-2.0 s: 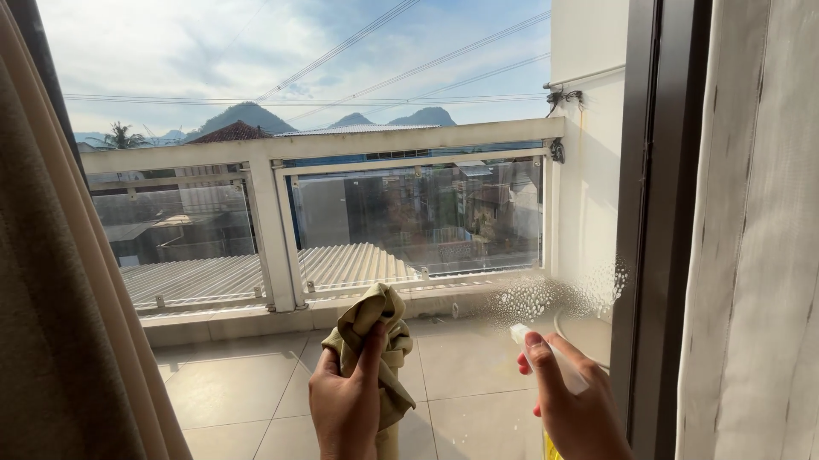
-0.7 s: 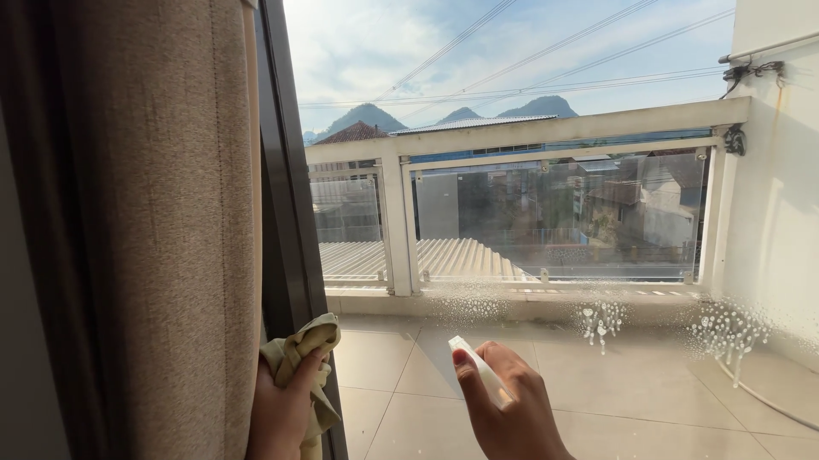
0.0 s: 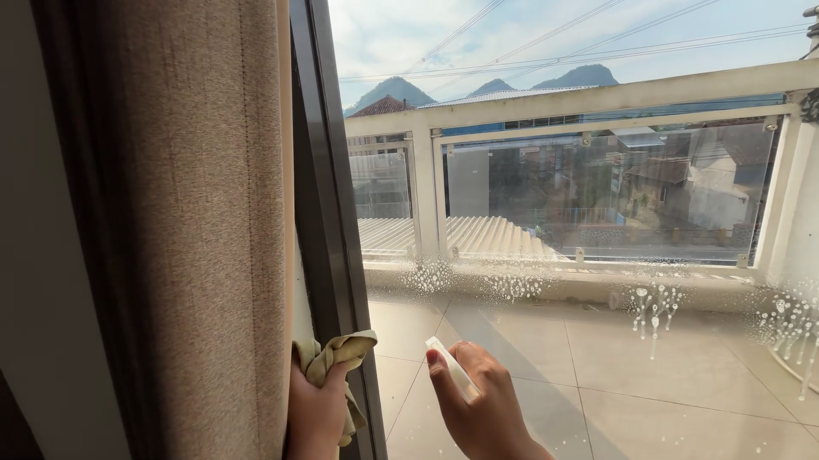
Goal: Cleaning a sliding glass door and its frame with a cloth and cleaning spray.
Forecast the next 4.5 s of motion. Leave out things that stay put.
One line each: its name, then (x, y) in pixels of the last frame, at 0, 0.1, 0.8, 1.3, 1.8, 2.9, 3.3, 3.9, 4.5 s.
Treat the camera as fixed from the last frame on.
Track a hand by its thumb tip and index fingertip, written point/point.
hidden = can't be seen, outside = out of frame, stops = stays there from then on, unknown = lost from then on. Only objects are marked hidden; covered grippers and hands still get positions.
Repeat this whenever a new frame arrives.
olive green cleaning cloth: (333, 371) (338, 381) (335, 403) (360, 422) (403, 405) (510, 369) (542, 361) (572, 347) (622, 353)
spray bottle of yellow cleaner: (456, 377) (453, 389) (470, 456) outside outside outside outside outside outside
left hand: (344, 359)/(305, 344) (347, 368)/(303, 352) (335, 395)/(310, 394) (361, 412)/(332, 407) (409, 390)/(387, 381) (528, 359)/(502, 349) (563, 350)/(532, 339) (598, 335)/(556, 327) (650, 348)/(613, 336)
right hand: (432, 354)/(448, 365) (430, 365)/(447, 379) (448, 430)/(467, 451) (522, 448)/outside (589, 437)/(595, 451) (728, 365)/(726, 374) (815, 417)/(777, 439) outside outside

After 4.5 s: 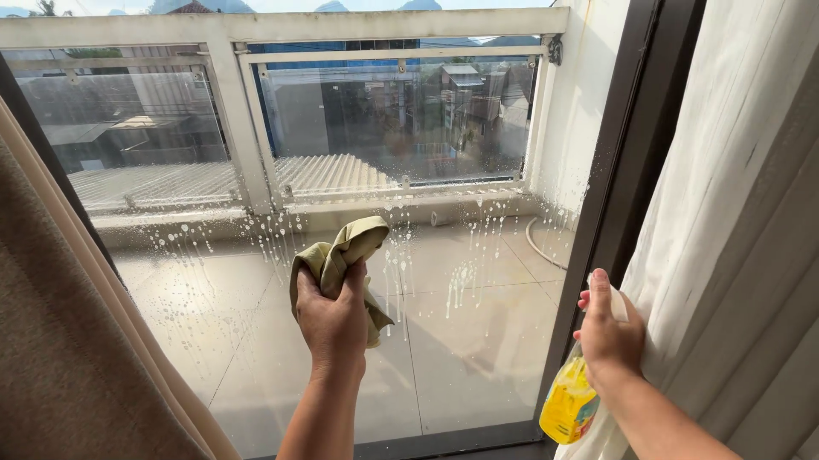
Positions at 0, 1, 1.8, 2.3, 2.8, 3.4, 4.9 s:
olive green cleaning cloth: (340, 268) (362, 308) outside outside outside (698, 253) (555, 151)
spray bottle of yellow cleaner: (576, 381) (583, 396) outside hidden hidden hidden hidden
left hand: (357, 260)/(338, 256) (375, 298)/(358, 293) outside outside outside (661, 265)/(649, 237) (602, 180)/(616, 131)
right hand: (592, 274)/(575, 296) (554, 312)/(547, 339) outside unknown

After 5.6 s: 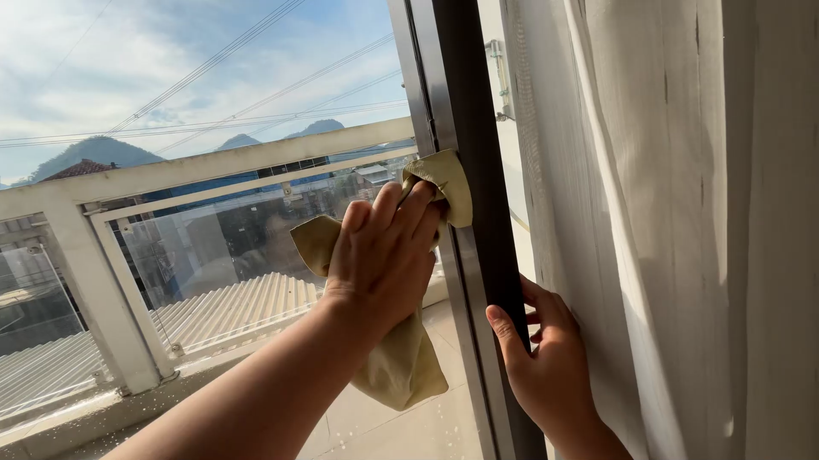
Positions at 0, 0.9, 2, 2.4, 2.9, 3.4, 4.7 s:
olive green cleaning cloth: (390, 275) (408, 449) (381, 413) (354, 369) (366, 308) outside (386, 446)
left hand: (418, 248)/(436, 213) (460, 446)/(469, 416) (439, 421)/(451, 377) (409, 337)/(432, 304) (424, 308)/(437, 268) outside/(460, 441) (450, 450)/(452, 419)
right hand: (490, 308)/(508, 278) (493, 308)/(509, 251) (470, 283)/(448, 224) (456, 266)/(447, 223) (471, 224)/(488, 170) (471, 226)/(485, 174) (463, 231)/(477, 180)

